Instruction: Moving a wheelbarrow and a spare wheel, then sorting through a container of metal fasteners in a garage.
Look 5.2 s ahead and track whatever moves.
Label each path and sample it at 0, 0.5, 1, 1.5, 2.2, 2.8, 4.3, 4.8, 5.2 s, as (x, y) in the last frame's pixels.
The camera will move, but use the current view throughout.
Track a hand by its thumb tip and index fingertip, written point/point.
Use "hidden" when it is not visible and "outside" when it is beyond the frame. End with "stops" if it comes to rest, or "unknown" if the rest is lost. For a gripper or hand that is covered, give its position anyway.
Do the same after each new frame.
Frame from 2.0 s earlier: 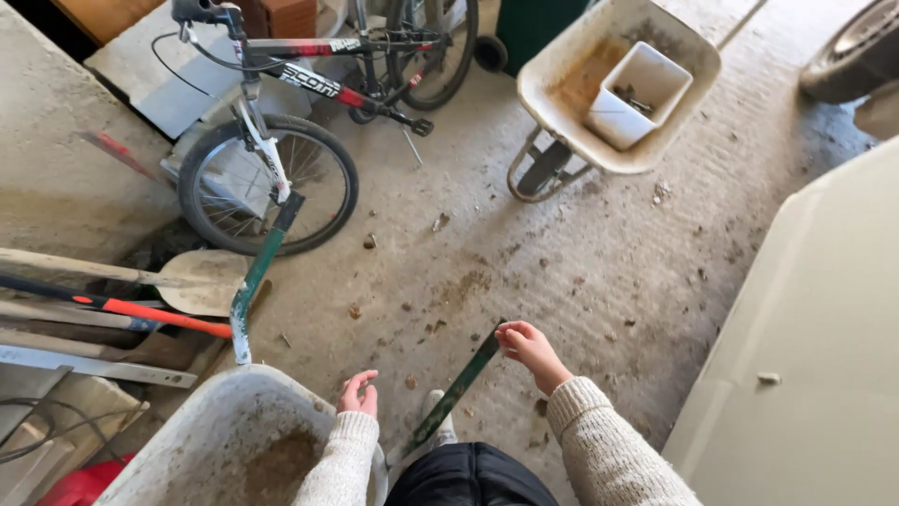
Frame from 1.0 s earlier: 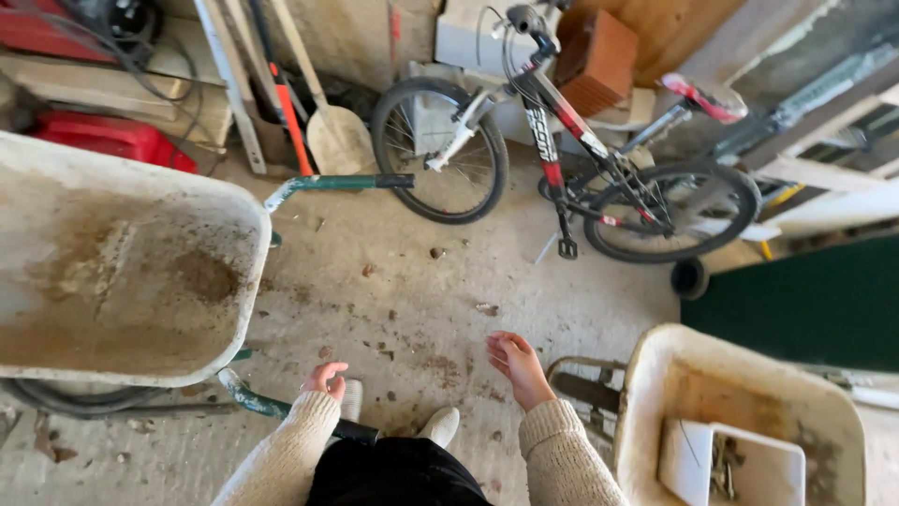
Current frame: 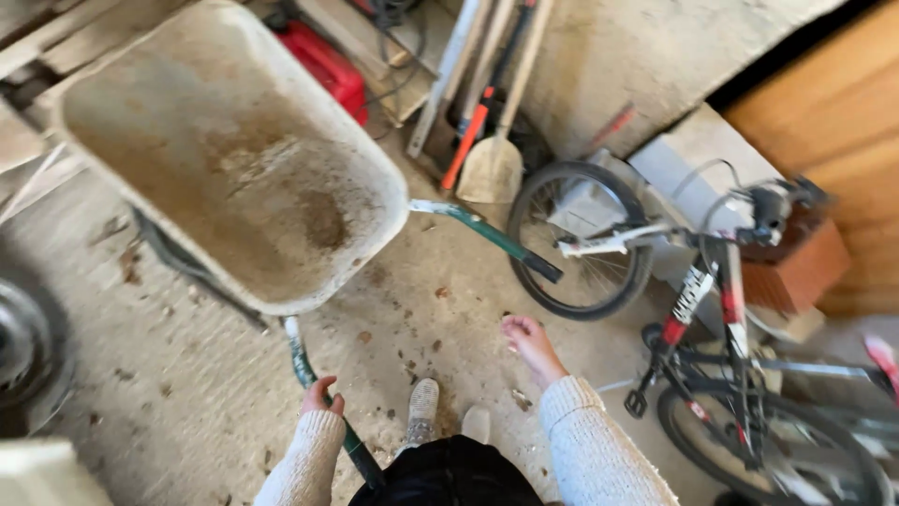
metal wheelbarrow with green handles: (250, 166) (265, 174) (273, 169) (271, 168) (258, 162) (239, 160) (123, 39) (163, 71) (182, 100)
left hand: (339, 394)/(336, 377) (361, 438)/(337, 437) (389, 459)/(369, 464) (363, 469)/(358, 485) (160, 450)/(181, 484) outside outside outside outside
right hand: (507, 326)/(502, 321) (531, 263)/(535, 242) (533, 266)/(534, 252) (534, 266)/(533, 253) (507, 92)/(490, 66) outside outside outside outside

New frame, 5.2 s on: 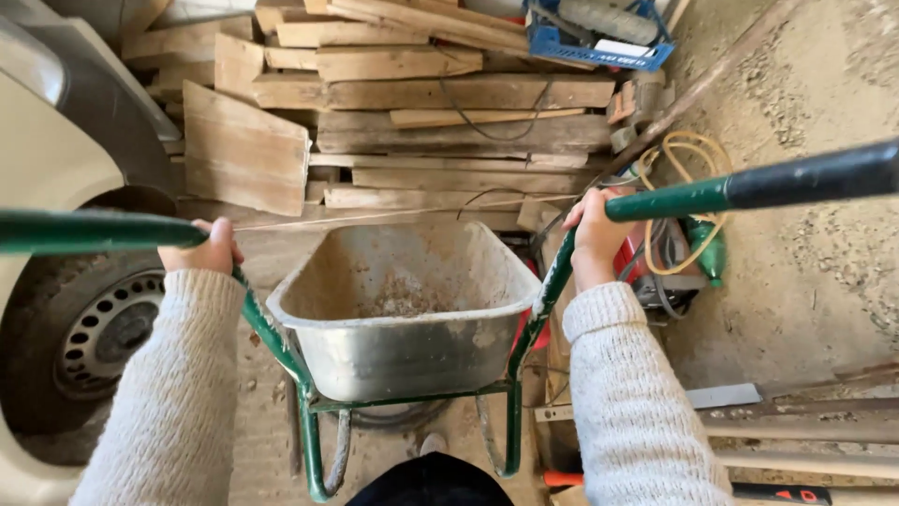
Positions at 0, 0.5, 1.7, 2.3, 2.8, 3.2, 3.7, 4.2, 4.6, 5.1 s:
metal wheelbarrow with green handles: (405, 316) (398, 315) (424, 238) (421, 201) (414, 205) (414, 195) (419, 169) (417, 170) (415, 168) (414, 155)
left hand: (227, 232)/(232, 252) (232, 181)/(205, 186) (309, 159)/(293, 165) (318, 236)/(319, 244) (314, 243)/(319, 263) (316, 235)/(321, 253) (329, 201)/(332, 215) (326, 226)/(328, 241) (317, 238)/(322, 256) (318, 203)/(325, 222)
right hand: (587, 195)/(584, 216) (574, 150)/(570, 159) (520, 272)/(536, 249) (516, 221)/(531, 208) (512, 226)/(527, 212) (508, 207)/(523, 194) (508, 176)/(520, 170) (513, 207)/(524, 199) (511, 212)/(522, 206) (504, 197)/(517, 188)

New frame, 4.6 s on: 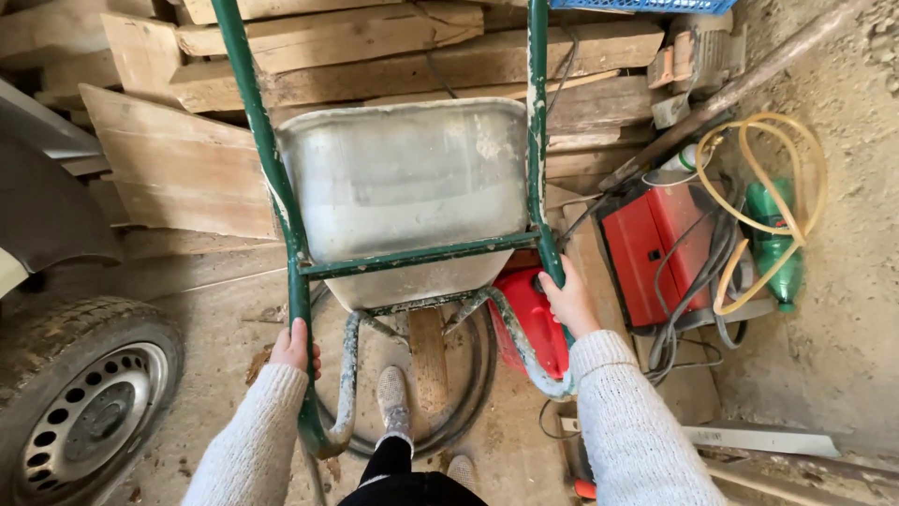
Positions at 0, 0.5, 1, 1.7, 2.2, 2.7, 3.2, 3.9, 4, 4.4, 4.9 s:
metal wheelbarrow with green handles: (410, 214) (406, 190) (402, 188) (407, 214) (383, 226) (374, 241) (364, 287) (360, 261) (364, 262) (365, 250) (360, 254)
left hand: (298, 316)/(307, 332) (290, 263)/(304, 281) (284, 278)/(286, 287) (285, 341)/(295, 348) (286, 389)/(288, 388) (288, 363)/(280, 375) (282, 398)/(270, 418) (274, 354)/(264, 372) (280, 355)/(270, 374) (273, 317)/(264, 338) (269, 328)/(261, 347)
right hand: (543, 272)/(554, 255) (530, 245)/(545, 225) (527, 260)/(547, 232) (543, 314)/(551, 302) (514, 291)/(526, 292) (510, 318)/(515, 313) (507, 326)/(515, 321) (485, 314)/(492, 312) (485, 311)/(494, 311) (485, 286)/(494, 289) (485, 293)/(495, 292)

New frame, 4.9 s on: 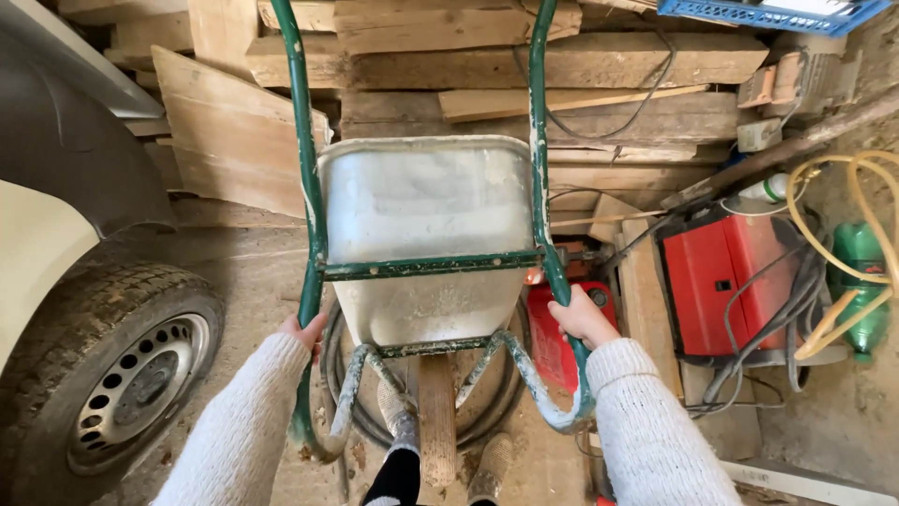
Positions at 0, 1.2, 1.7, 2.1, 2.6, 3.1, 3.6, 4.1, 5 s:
metal wheelbarrow with green handles: (426, 247) (444, 238) (401, 196) (401, 196) (401, 196) (401, 196) (401, 196) hidden hidden
left hand: (325, 312)/(315, 330) (333, 302)/(307, 293) (312, 412)/(292, 392) (351, 471)/(346, 449) outside/(473, 491) outside outside outside outside
right hand: (551, 303)/(560, 302) (571, 296)/(584, 280) (613, 367)/(605, 350) (591, 427)/(586, 412) (561, 494)/(546, 478) outside outside outside outside

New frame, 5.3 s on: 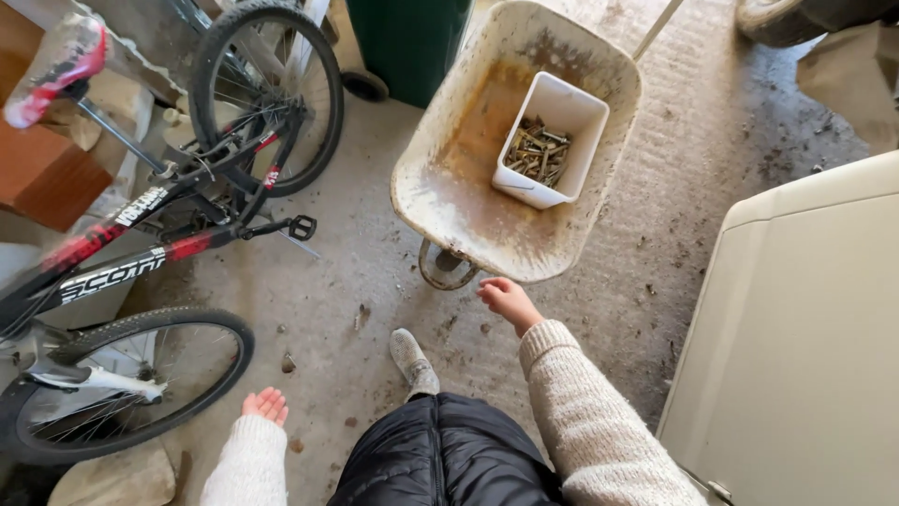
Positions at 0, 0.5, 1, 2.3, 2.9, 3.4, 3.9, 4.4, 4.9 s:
white plastic bucket of metal fasteners: (549, 141) (549, 141) (549, 141) (549, 141) (548, 140) (555, 154) (550, 142) (452, 170) (325, 299)
left hand: (253, 386)/(276, 380) (316, 298)/(335, 298) (371, 307)/(385, 310) (404, 293)/(411, 296) (400, 306)/(404, 306) (400, 323)/(402, 320) (391, 362)/(397, 361) (359, 373)/(365, 369) outside
right hand: (485, 290)/(480, 286) (496, 249)/(491, 249) (521, 203)/(518, 216) (510, 195)/(514, 200) (551, 158)/(531, 174) (568, 133)/(565, 141) (566, 107)/(575, 112) (461, 145)/(478, 149) (303, 286)/(325, 287)

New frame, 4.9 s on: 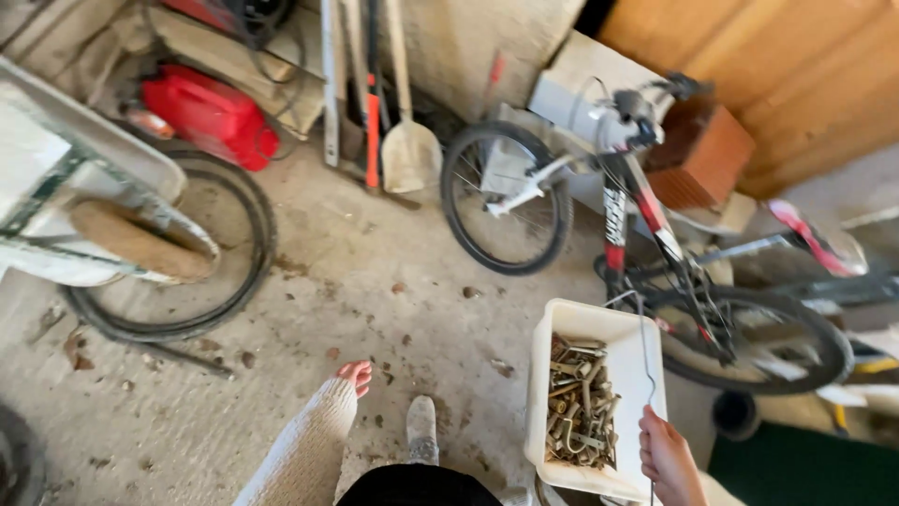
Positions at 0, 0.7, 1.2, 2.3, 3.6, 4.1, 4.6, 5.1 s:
white plastic bucket of metal fasteners: (596, 398) (436, 250) (395, 189) (327, 194) (293, 161) (270, 124) (247, 119) (191, 86)
left hand: (369, 360)/(369, 361) (263, 356)/(269, 357) (269, 299)/(276, 300) (230, 272)/(238, 275) (296, 158)/(299, 179) (282, 114)/(292, 137) (237, 89)/(251, 113) (192, 83)/(194, 90)
right hand: (645, 408)/(650, 434) (440, 231)/(453, 241) (386, 171)/(401, 188) (320, 187)/(331, 191) (284, 136)/(307, 138) (295, 34)/(295, 37) (245, 52)/(250, 65) (174, 55)/(174, 74)

